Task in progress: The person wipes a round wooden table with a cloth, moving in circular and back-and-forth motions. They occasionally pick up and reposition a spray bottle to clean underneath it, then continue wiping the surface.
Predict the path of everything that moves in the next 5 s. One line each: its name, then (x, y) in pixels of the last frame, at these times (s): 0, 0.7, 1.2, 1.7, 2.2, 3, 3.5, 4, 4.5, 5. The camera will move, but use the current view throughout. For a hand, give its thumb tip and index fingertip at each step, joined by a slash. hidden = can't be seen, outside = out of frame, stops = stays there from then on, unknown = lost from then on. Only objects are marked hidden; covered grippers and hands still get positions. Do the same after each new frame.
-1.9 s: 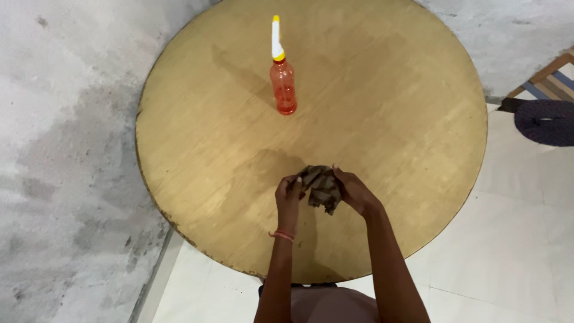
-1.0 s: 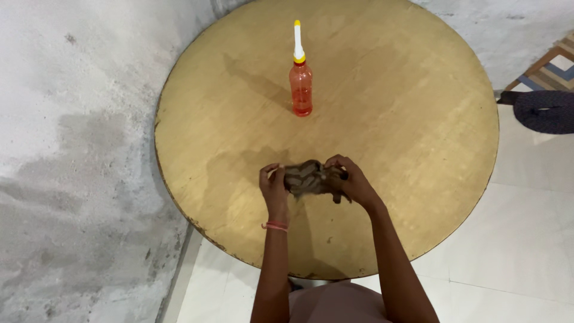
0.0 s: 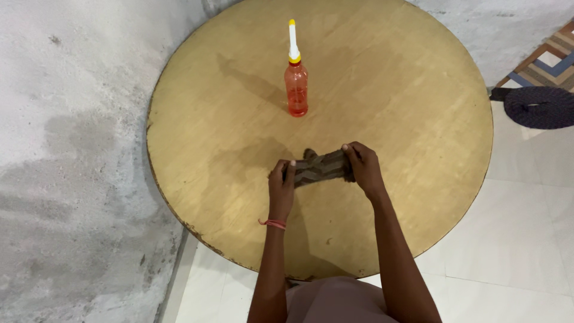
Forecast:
brown zigzag-patterned cloth: (321, 167) (343, 160) (345, 153) (352, 164) (334, 154) (238, 165) (296, 137) (256, 121) (249, 135) (209, 106)
left hand: (295, 161)/(297, 167) (324, 167)/(317, 164) (311, 153)/(310, 152) (310, 156)/(308, 156) (274, 181)/(266, 174) (215, 187)/(210, 177) (209, 175)/(203, 164) (199, 158)/(186, 145) (197, 158)/(178, 143) (198, 157)/(179, 142)
right hand: (345, 144)/(343, 158) (368, 132)/(370, 149) (366, 149)/(368, 150) (370, 133)/(371, 130) (335, 155)/(357, 141) (223, 174)/(223, 154) (287, 129)/(295, 116) (240, 128)/(248, 115) (242, 136)/(236, 121) (198, 108)/(196, 99)

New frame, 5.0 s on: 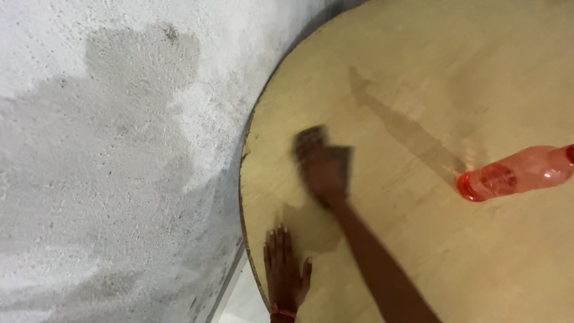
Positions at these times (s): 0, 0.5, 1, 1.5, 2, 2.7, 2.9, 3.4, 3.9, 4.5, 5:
brown zigzag-patterned cloth: (323, 163) (392, 209) (288, 147) (409, 202) (344, 109) (362, 115) (322, 98) (288, 179) (323, 122) (311, 211) (313, 143)
left hand: (308, 259)/(284, 229) (305, 257)/(279, 228) (303, 259)/(277, 232) (296, 181)/(287, 155) (292, 183)/(286, 157) (289, 183)/(278, 160) (290, 183)/(277, 161) (274, 185)/(257, 161) (246, 203)/(228, 179) (238, 219)/(220, 196) (247, 227)/(233, 202)
right hand: (308, 164)/(305, 147) (376, 209)/(380, 193) (291, 145)/(286, 130) (389, 197)/(403, 171) (330, 100)/(338, 87) (344, 107)/(353, 88) (305, 98)/(307, 84) (278, 191)/(271, 176) (311, 120)/(312, 101) (298, 205)/(295, 201) (300, 143)/(300, 123)

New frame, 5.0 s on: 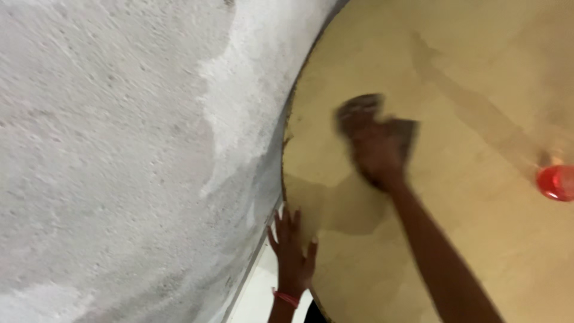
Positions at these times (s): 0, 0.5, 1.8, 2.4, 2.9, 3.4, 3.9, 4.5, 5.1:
brown zigzag-patterned cloth: (377, 136) (356, 216) (336, 245) (458, 164) (364, 288) (452, 158) (367, 199) (404, 158) (351, 289)
left hand: (315, 237)/(296, 208) (338, 254)/(317, 227) (340, 285)/(315, 260) (360, 294)/(335, 268) (356, 314)/(330, 287) (407, 285)/(376, 263) (409, 322)/(373, 305) outside outside
right hand: (361, 135)/(361, 112) (348, 218)/(334, 203) (338, 251)/(313, 240) (439, 161)/(441, 144) (344, 314)/(322, 294) (434, 158)/(425, 133) (362, 213)/(348, 202) (387, 162)/(371, 145) (354, 312)/(341, 305)

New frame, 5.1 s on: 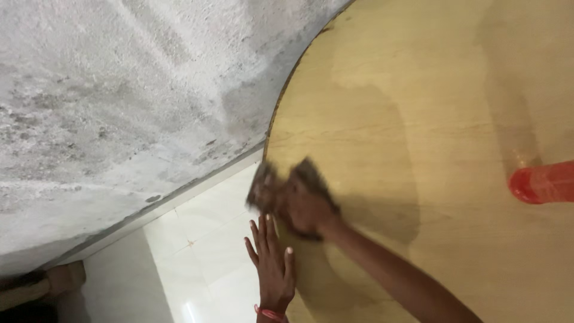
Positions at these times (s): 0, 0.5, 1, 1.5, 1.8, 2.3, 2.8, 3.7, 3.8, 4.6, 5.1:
brown zigzag-patterned cloth: (291, 193) (371, 155) (390, 154) (341, 201) (447, 137) (300, 199) (309, 259) (436, 182) (412, 177) (339, 265) (458, 189)
left hand: (289, 246)/(268, 217) (295, 243)/(274, 213) (308, 246)/(288, 216) (314, 247)/(295, 215) (309, 250)/(288, 220) (307, 258)/(284, 228) (314, 266)/(288, 241) (460, 194)/(424, 155) (436, 177)/(400, 146) (360, 252)/(315, 254) (498, 201)/(456, 168)
right hand: (282, 208)/(275, 201) (358, 145)/(347, 125) (372, 155)/(367, 132) (330, 200)/(319, 180) (426, 127)/(436, 102) (289, 208)/(265, 193) (294, 280)/(276, 253) (408, 182)/(414, 154) (390, 177)/(395, 149) (329, 272)/(309, 252) (445, 204)/(444, 178)

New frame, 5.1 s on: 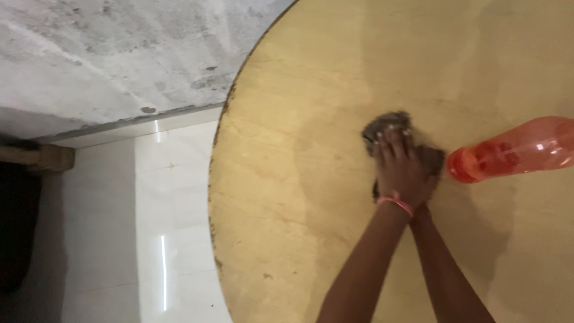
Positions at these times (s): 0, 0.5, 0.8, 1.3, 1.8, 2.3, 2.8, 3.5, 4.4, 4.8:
brown zigzag-patterned cloth: (401, 157) (274, 178) (228, 219) (260, 245) (417, 201) (349, 198) (262, 279) (408, 191) (289, 264) (293, 322)
left hand: (431, 174)/(403, 131) (296, 186)/(256, 155) (254, 227)/(204, 207) (288, 237)/(245, 219) (447, 216)/(424, 176) (370, 205)/(340, 172) (283, 276)/(238, 271) (441, 209)/(416, 172) (317, 267)/(275, 249) (319, 315)/(273, 309)
right hand: (386, 171)/(394, 146) (285, 187)/(286, 162) (214, 240)/(204, 216) (256, 260)/(244, 236) (366, 213)/(369, 188) (333, 211)/(335, 186) (243, 314)/(223, 292) (391, 202)/(396, 179) (280, 284)/(271, 255) outside

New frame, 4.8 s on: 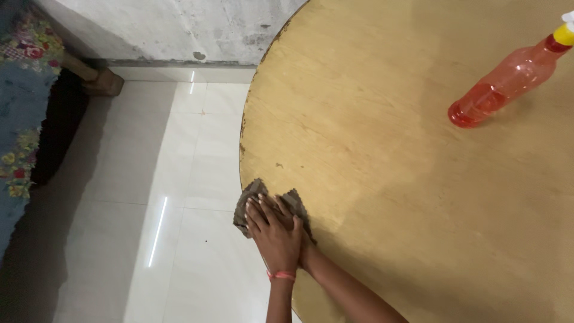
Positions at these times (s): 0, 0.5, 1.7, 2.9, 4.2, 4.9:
brown zigzag-patterned cloth: (273, 215) (370, 181) (284, 247) (467, 243) (379, 222) (554, 214)
left hand: (297, 217)/(259, 198) (398, 194)/(373, 159) (306, 247)/(263, 238) (508, 268)/(474, 228) (413, 220)/(378, 202) outside/(572, 194)
right hand: (258, 239)/(246, 211) (356, 197)/(362, 173) (280, 266)/(262, 244) (441, 255)/(445, 228) (365, 229)/(355, 207) (527, 219)/(533, 194)

